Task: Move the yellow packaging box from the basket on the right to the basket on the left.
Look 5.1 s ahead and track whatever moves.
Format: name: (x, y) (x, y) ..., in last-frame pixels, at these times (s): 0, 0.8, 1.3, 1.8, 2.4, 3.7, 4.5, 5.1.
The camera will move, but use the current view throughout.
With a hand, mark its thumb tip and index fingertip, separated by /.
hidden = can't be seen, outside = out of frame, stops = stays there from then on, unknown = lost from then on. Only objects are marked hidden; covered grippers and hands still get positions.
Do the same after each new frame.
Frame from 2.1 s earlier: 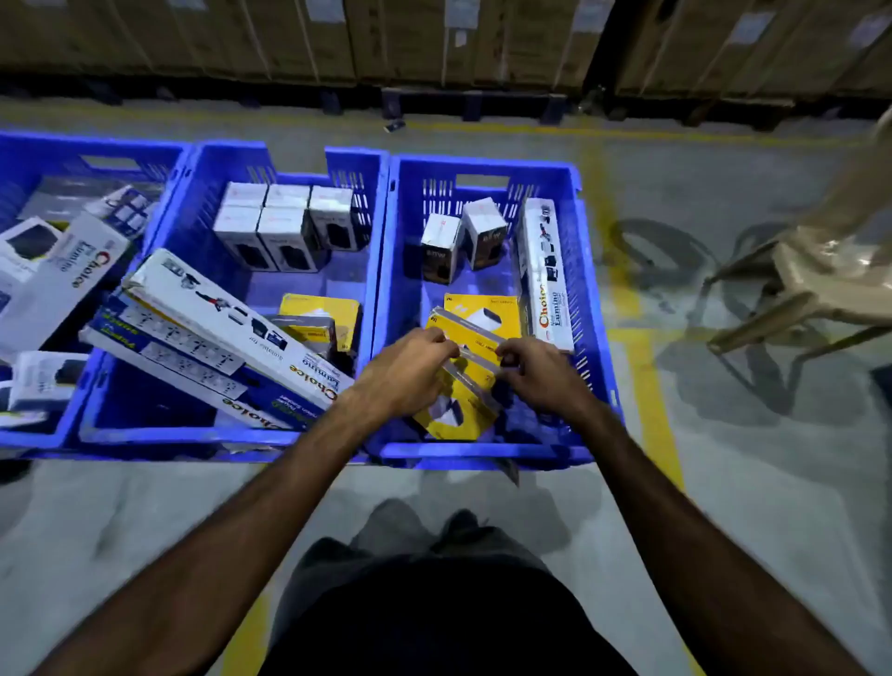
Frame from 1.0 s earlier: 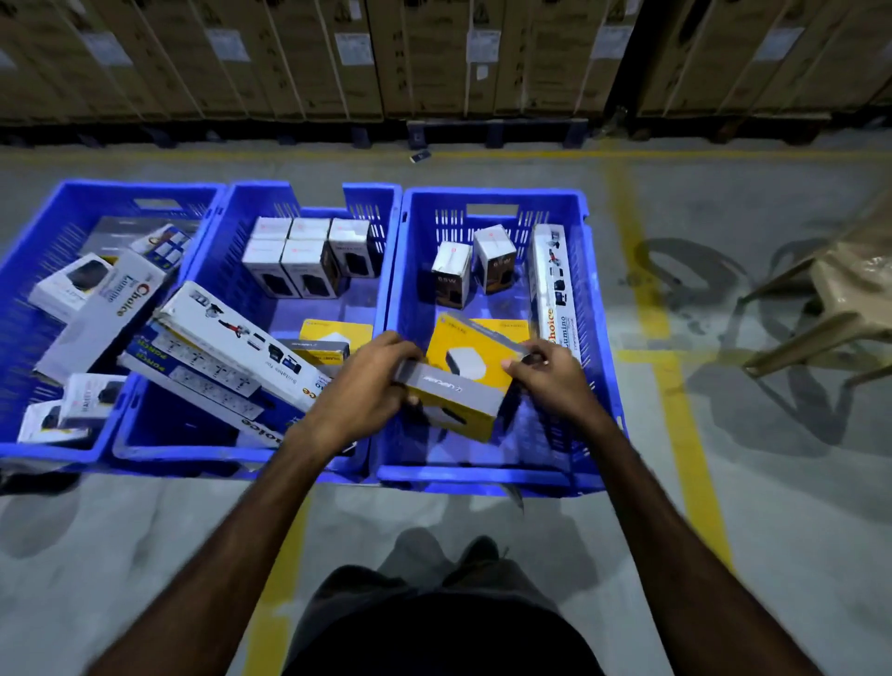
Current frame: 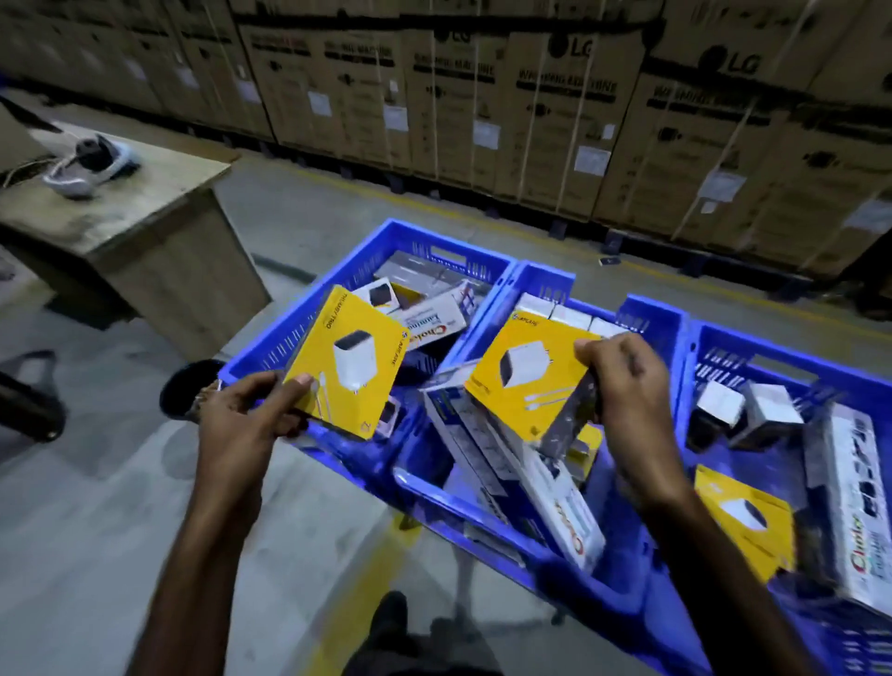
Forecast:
yellow charger box: (348, 362) (378, 375) (402, 388) (402, 388) (402, 388) (402, 388) hidden hidden
yellow charger box: (534, 376) (415, 372) (433, 360) (433, 360) (433, 360) (433, 360) hidden hidden
long white Choice box: (432, 323) (432, 323) (432, 323) (408, 319) (402, 273) (809, 521) (766, 555) (775, 564)
left hand: (308, 380)/(302, 378) (357, 349)/(342, 353) (361, 369)/(358, 356) (379, 370)/(374, 324) (363, 323)/(356, 288) (566, 407)/(557, 383) (736, 533)/(730, 505) (763, 420)/(763, 407)
right hand: (584, 341)/(587, 369) (397, 321)/(418, 330) (402, 319)/(415, 328) (349, 388)/(357, 389) (356, 373)/(352, 375) (813, 580)/outside (836, 615)/(843, 624) (831, 496)/(830, 503)

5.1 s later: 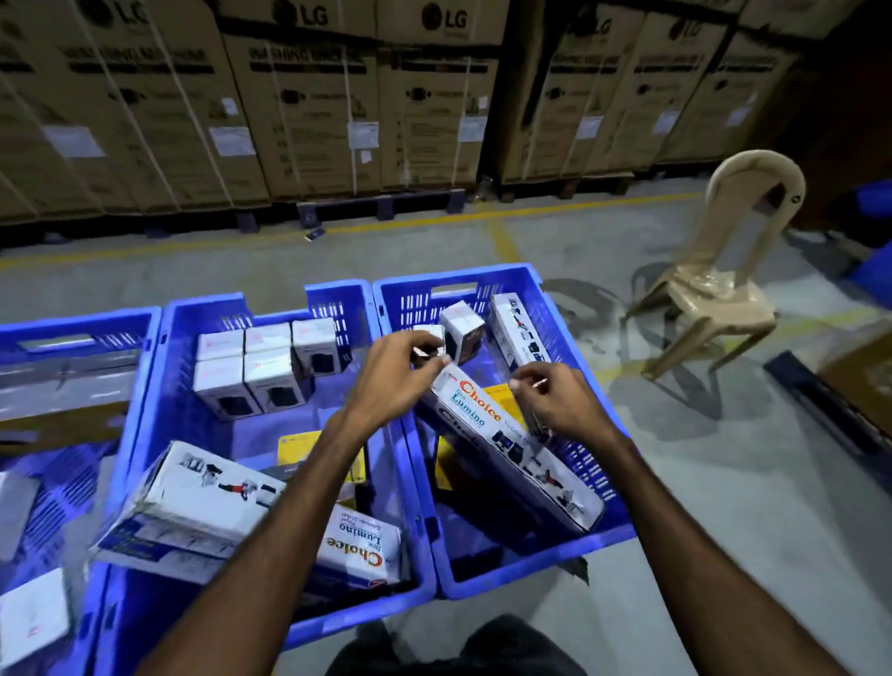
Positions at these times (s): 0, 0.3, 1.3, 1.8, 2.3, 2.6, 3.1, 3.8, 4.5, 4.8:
yellow charger box: (449, 467) (449, 467) (449, 467) (449, 467) (449, 467) (449, 467) (449, 467) (477, 483) (494, 458) (481, 469)
yellow charger box: (506, 403) (506, 403) (506, 403) (506, 403) (506, 403) (506, 403) (506, 403) (506, 403) (493, 400) (488, 398)
long white Choice box: (513, 446) (513, 446) (513, 446) (513, 446) (513, 446) (513, 446) (513, 446) (513, 446) (515, 417) (515, 439)
small white box: (428, 339) (430, 345) (407, 323) (242, 390) (229, 450) stops
small white box: (461, 330) (461, 330) (460, 290) (322, 373) (337, 390) (346, 382) stops
left hand: (444, 359)/(440, 346) (433, 335)/(429, 313) (423, 342)/(390, 289) (251, 413)/(218, 356) (273, 393)/(252, 349) (403, 396)/(397, 367) (439, 395)/(438, 404) (450, 472)/(450, 415) (516, 490)/(458, 433) (479, 456)/(458, 416)
right hand: (511, 383)/(514, 386) (479, 340)/(480, 333) (492, 269)/(494, 257) (321, 357)/(318, 321) (342, 365)/(335, 348) (451, 346)/(444, 335) (510, 393)/(499, 372) (500, 408)/(468, 384) (483, 403)/(470, 388) (491, 409)/(473, 391)

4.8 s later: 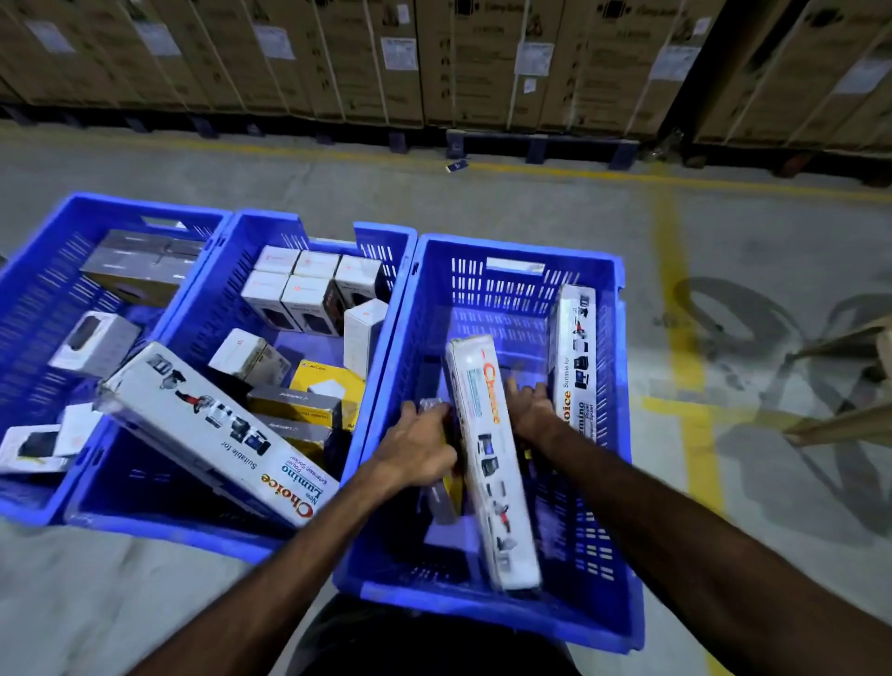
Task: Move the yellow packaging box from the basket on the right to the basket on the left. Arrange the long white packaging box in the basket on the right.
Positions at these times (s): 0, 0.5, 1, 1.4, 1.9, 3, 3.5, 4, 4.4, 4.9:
yellow charger box: (442, 474) (403, 362) (413, 357) (404, 343) (236, 400) (84, 318) (64, 345) stops
yellow charger box: (498, 399) (492, 393) (500, 398) (523, 330) (373, 349) (120, 323) (123, 341) stops
long white Choice box: (492, 460) (444, 421) stops
long white Choice box: (219, 440) (219, 440) (219, 440) (219, 440) (219, 440) (219, 440) (219, 440) (219, 440) (200, 413) (400, 347)
left hand: (443, 460)/(450, 408) (419, 424)/(426, 349) (429, 414)/(428, 345) (398, 378)/(379, 306) (157, 442)/(107, 406) outside (31, 354)/(40, 340) (91, 427)/(86, 402) (122, 466)/(126, 461) (257, 518)/(266, 505)
right hand: (510, 411)/(502, 384) (473, 418)/(507, 365) (500, 384)/(510, 376) (525, 334)/(557, 321) (382, 344)/(387, 339) (43, 306)/(70, 304) outside/(16, 283) (172, 449)/(210, 388) (197, 479)/(243, 403) (378, 381)/(451, 329)

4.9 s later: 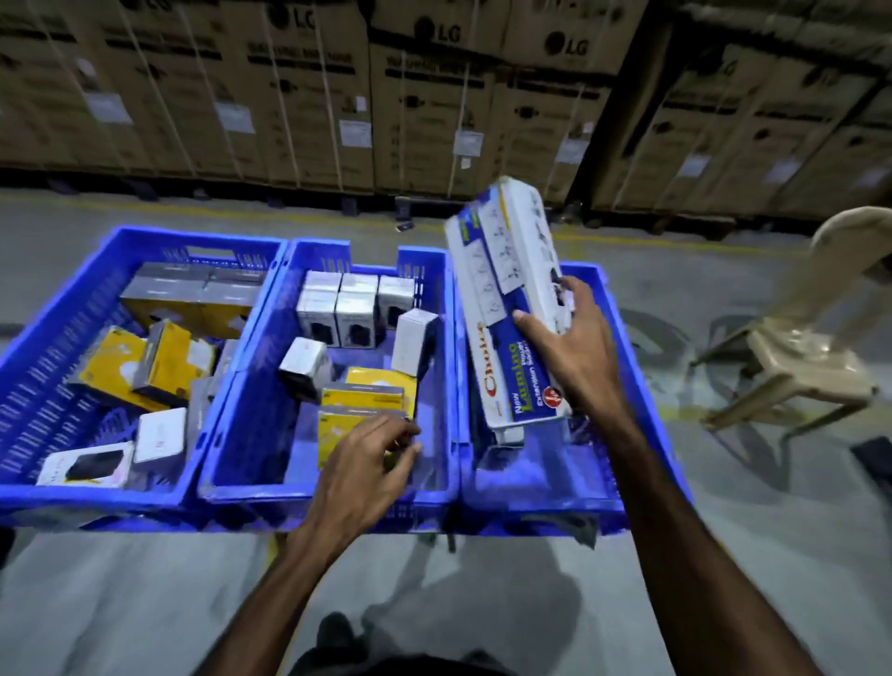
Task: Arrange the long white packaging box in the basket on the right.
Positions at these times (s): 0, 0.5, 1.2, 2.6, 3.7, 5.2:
yellow charger box: (348, 432) (348, 432) (348, 432) (349, 451) (60, 370) (69, 385)
yellow charger box: (362, 400) (362, 400) (362, 400) (359, 397) (189, 325) (125, 356)
yellow charger box: (383, 383) (383, 383) (383, 383) (383, 383) hidden (366, 398)
long white Choice box: (510, 304) (550, 373) (527, 358) stops
left hand: (415, 446)/(418, 437) (452, 467)/(453, 462) (367, 440)/(368, 433) (315, 448)/(320, 424) outside (258, 394)/(253, 389)
right hand: (518, 315)/(555, 282) (557, 363)/(583, 349) (456, 418)/(455, 411) (373, 405)/(390, 406) (185, 309)/(201, 320) (346, 410)/(354, 361)

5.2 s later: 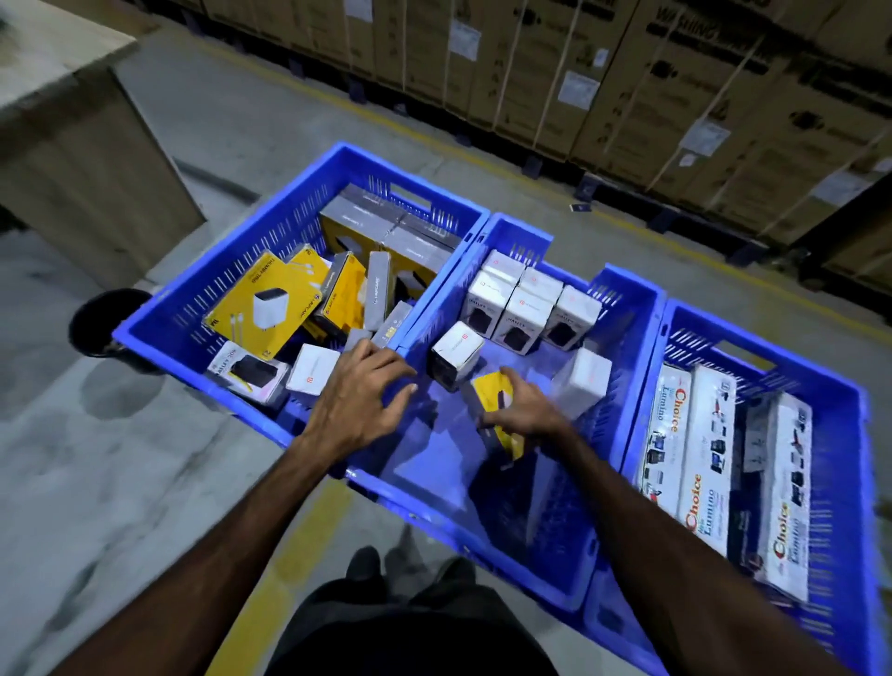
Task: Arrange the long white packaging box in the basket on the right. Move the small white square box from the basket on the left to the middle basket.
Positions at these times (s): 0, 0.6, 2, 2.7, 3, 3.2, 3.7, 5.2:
yellow charger box: (498, 411) (414, 283) (380, 268) stops
small white box: (248, 372) (248, 372) (263, 375) (266, 380) (221, 337) (212, 325) (443, 434) (496, 403)
small white box: (312, 374) (312, 374) (309, 378) (298, 353) (327, 333) (377, 349) (520, 453) (538, 399)
left hand: (412, 382)/(408, 372) (395, 391)/(399, 383) (218, 372)/(241, 349) (226, 384)/(257, 356) (202, 340)/(217, 298) (179, 326)/(166, 276) (426, 435)/(437, 380) (338, 378)/(336, 362)
right hand: (478, 421)/(501, 368) (412, 269)/(421, 268) (306, 400)/(306, 342) (284, 352)/(320, 303) (345, 325)/(374, 302) (402, 349)/(424, 328) (511, 439)/(553, 399) (418, 384)/(417, 374)

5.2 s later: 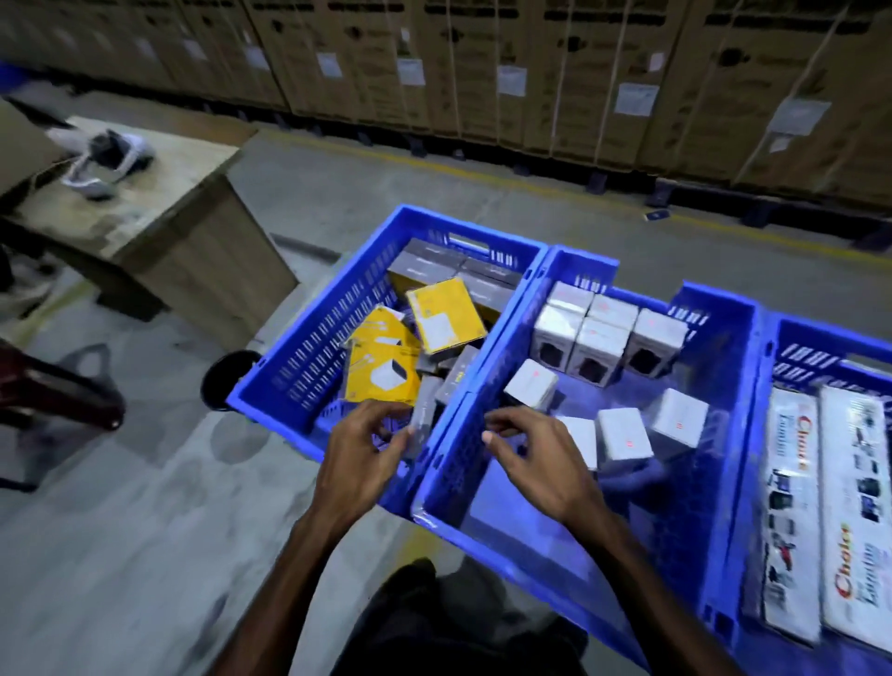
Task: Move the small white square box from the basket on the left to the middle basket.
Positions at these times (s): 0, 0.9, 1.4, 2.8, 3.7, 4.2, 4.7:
yellow charger box: (382, 374) (382, 374) (351, 390) (320, 405) stops
yellow charger box: (446, 315) (402, 342) (433, 335) stops
small white box: hidden (330, 306) (330, 306) (364, 327) (467, 409) (514, 512) (514, 512)
left hand: (409, 429)/(407, 413) (319, 328)/(322, 322) (308, 320)/(312, 316) (294, 321)/(307, 312) (400, 366)/(404, 366) (423, 390)/(430, 390) (370, 398)/(377, 396)
right hand: (486, 431)/(485, 420) (372, 362)/(396, 302) (339, 384)/(346, 380) (361, 353)/(380, 296) (466, 426)/(519, 397) (544, 477)/(563, 465) (462, 404)/(467, 390)

